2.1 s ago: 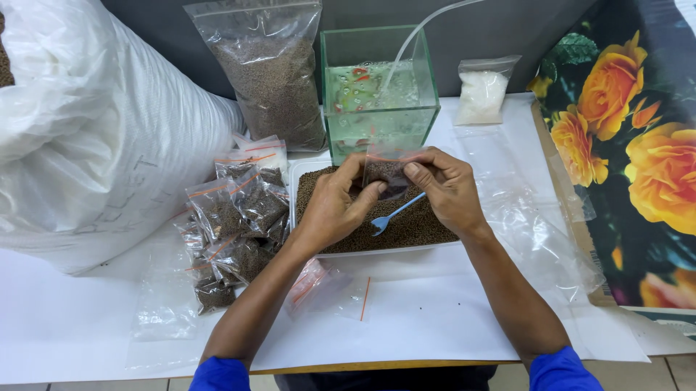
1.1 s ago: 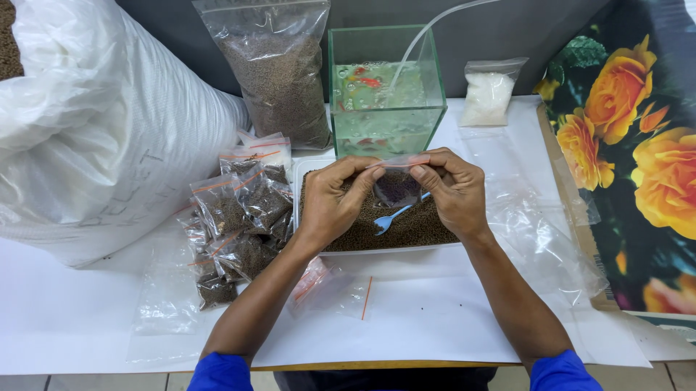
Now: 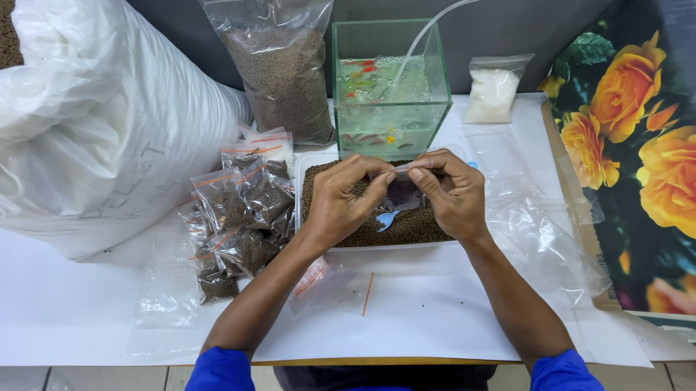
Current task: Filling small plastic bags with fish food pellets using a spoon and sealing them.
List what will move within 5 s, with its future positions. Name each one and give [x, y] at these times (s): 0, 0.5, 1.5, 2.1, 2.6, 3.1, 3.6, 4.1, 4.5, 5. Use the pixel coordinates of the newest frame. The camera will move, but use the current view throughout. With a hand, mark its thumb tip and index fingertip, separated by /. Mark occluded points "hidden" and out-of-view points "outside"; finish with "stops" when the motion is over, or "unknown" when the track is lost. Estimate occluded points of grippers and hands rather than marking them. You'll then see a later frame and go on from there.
small zip bag of pellets: [401, 188] [397, 191] [267, 217] hidden hidden hidden hidden hidden hidden hidden
small clear zip bag with orange seal: [346, 291] [346, 291] [346, 291] [346, 291] [341, 302] [348, 295] [356, 291] [365, 295] [382, 295] [388, 286]
left hand: [389, 175]/[396, 170] [390, 176]/[398, 174] [255, 202]/[255, 200] [254, 261]/[256, 254] [328, 306]/[324, 290] [351, 308]/[336, 289] [358, 304]/[344, 286] [352, 302]/[350, 297] [378, 301]/[367, 279] [387, 294]/[390, 276]
right hand: [413, 167]/[411, 167] [408, 173]/[406, 171] [279, 190]/[275, 184] [332, 248]/[325, 235] [360, 309]/[352, 296] [359, 310]/[351, 290] [363, 309]/[365, 271] [383, 298]/[394, 266] [400, 299]/[396, 294] [396, 297]/[393, 277]

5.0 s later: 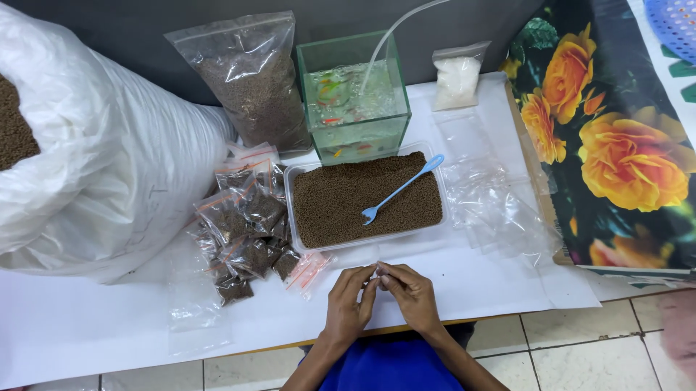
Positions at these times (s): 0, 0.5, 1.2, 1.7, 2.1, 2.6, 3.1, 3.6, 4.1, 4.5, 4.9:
small clear zip bag with orange seal: [376, 272] [380, 273] [383, 276] [383, 280] [381, 274] [383, 283] [370, 299] [374, 319] [368, 303] [373, 298] [366, 282]
left hand: [374, 281]/[375, 266] [377, 283]/[375, 267] [384, 291]/[382, 272] [375, 290]/[382, 279] [375, 287]/[379, 274] [374, 300]/[385, 277] [362, 300]/[371, 277] [386, 326]/[375, 279] [376, 314]/[366, 278] [379, 302]/[374, 279] [363, 299]/[344, 258]
right hand: [384, 279]/[380, 263] [385, 281]/[387, 268] [381, 283]/[386, 278] [382, 284]/[386, 283] [385, 285]/[385, 278] [393, 292]/[392, 279] [385, 292]/[381, 285] [382, 304]/[383, 282] [391, 297]/[395, 287] [373, 308]/[376, 305] [389, 290]/[392, 288]

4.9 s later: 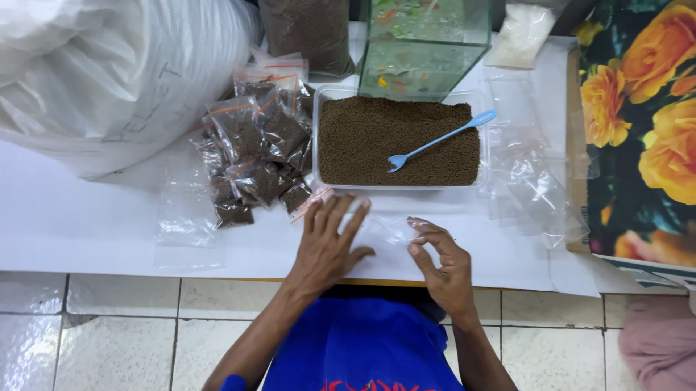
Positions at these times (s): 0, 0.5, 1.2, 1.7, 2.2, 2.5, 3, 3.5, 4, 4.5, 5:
small clear zip bag with orange seal: [389, 230] [401, 225] [382, 118] [379, 123] [378, 123] [381, 128] stops
light blue plastic spoon: [442, 139] [442, 139] [434, 141] [448, 140] [433, 142] [460, 131] [439, 120] [462, 127] [441, 155] [475, 129] [440, 120]
left hand: [375, 249]/[368, 202] [404, 237]/[409, 208] [397, 124]/[384, 93] [394, 129]/[382, 99] [391, 130]/[380, 97] [394, 142]/[387, 103] [402, 167]/[391, 106] [405, 154]/[389, 106] [403, 152]/[387, 108] [400, 156]/[388, 109] [408, 160]/[394, 103]
right hand: [410, 244]/[413, 243] [399, 244]/[395, 235] [437, 149]/[434, 139] [438, 143]/[435, 148] [420, 148]/[414, 155] [455, 133]/[446, 132] [421, 124]/[418, 121] [446, 130]/[445, 125] [429, 161]/[424, 164] [463, 131]/[459, 128] [419, 126]/[416, 121]

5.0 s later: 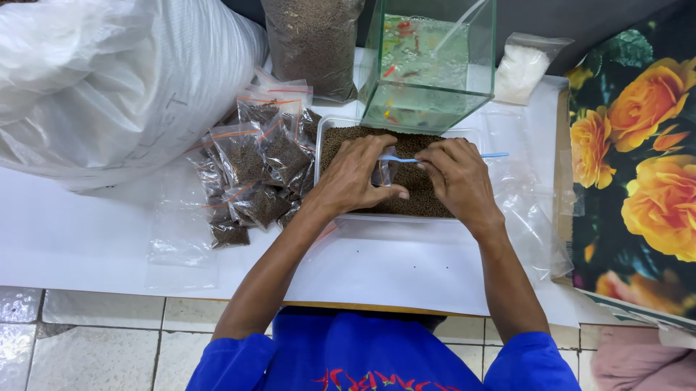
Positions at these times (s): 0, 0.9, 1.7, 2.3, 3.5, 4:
light blue plastic spoon: [440, 159] [443, 179] [441, 164] [442, 185] [484, 166] [450, 181]
right hand: [420, 163]/[417, 157] [430, 180]/[424, 183] [422, 168]/[418, 162] [424, 192]/[420, 195] [464, 170]/[462, 169] [436, 185]/[430, 185]

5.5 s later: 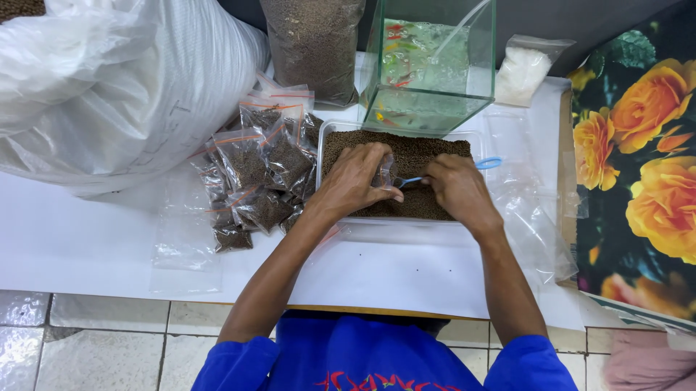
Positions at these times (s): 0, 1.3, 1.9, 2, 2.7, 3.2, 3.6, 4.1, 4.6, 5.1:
light blue plastic spoon: [444, 174] [442, 183] [470, 168] [452, 166] [469, 176] [446, 184] [478, 173] [451, 167] [457, 171] [476, 175]
left hand: [400, 196]/[392, 153] [401, 196]/[393, 153] [400, 197]/[392, 153] [399, 198]/[392, 155] [401, 187]/[379, 149] [403, 195]/[388, 155] stops
right hand: [431, 178]/[423, 176] [428, 190]/[421, 193] [455, 171]/[449, 166] [438, 170]/[433, 164] [449, 180]/[449, 175] [430, 190]/[424, 191] [462, 175]/[458, 171] [430, 172]/[428, 167] [438, 172]/[435, 176] [462, 178]/[455, 175]

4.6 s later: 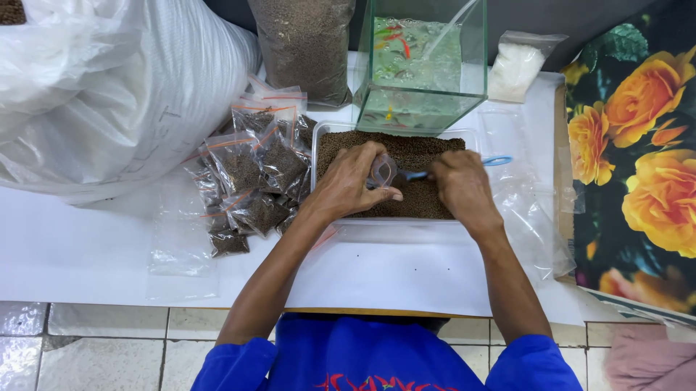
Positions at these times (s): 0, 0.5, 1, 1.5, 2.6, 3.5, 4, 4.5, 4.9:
small clear zip bag with orange seal: [382, 172] [381, 171] [380, 171] [382, 171] [379, 172] [382, 174] [399, 176] stops
light blue plastic spoon: [452, 169] [471, 174] [443, 164] [449, 179] [452, 162] [463, 189] stops
left hand: [400, 195]/[388, 156] [400, 197]/[388, 155] [399, 196]/[388, 155] [400, 196]/[389, 154] [398, 197]/[388, 153] [391, 199]/[388, 155] [400, 198]/[398, 152] [394, 186]/[403, 168] [399, 188]/[408, 160]
right hand: [434, 170]/[431, 175] [458, 176]/[451, 174] [425, 169]/[421, 164] [430, 181]/[427, 185] [431, 168]/[429, 161] [385, 193]/[394, 175] [413, 177]/[406, 178] [408, 176]/[422, 140] [411, 169]/[408, 158]

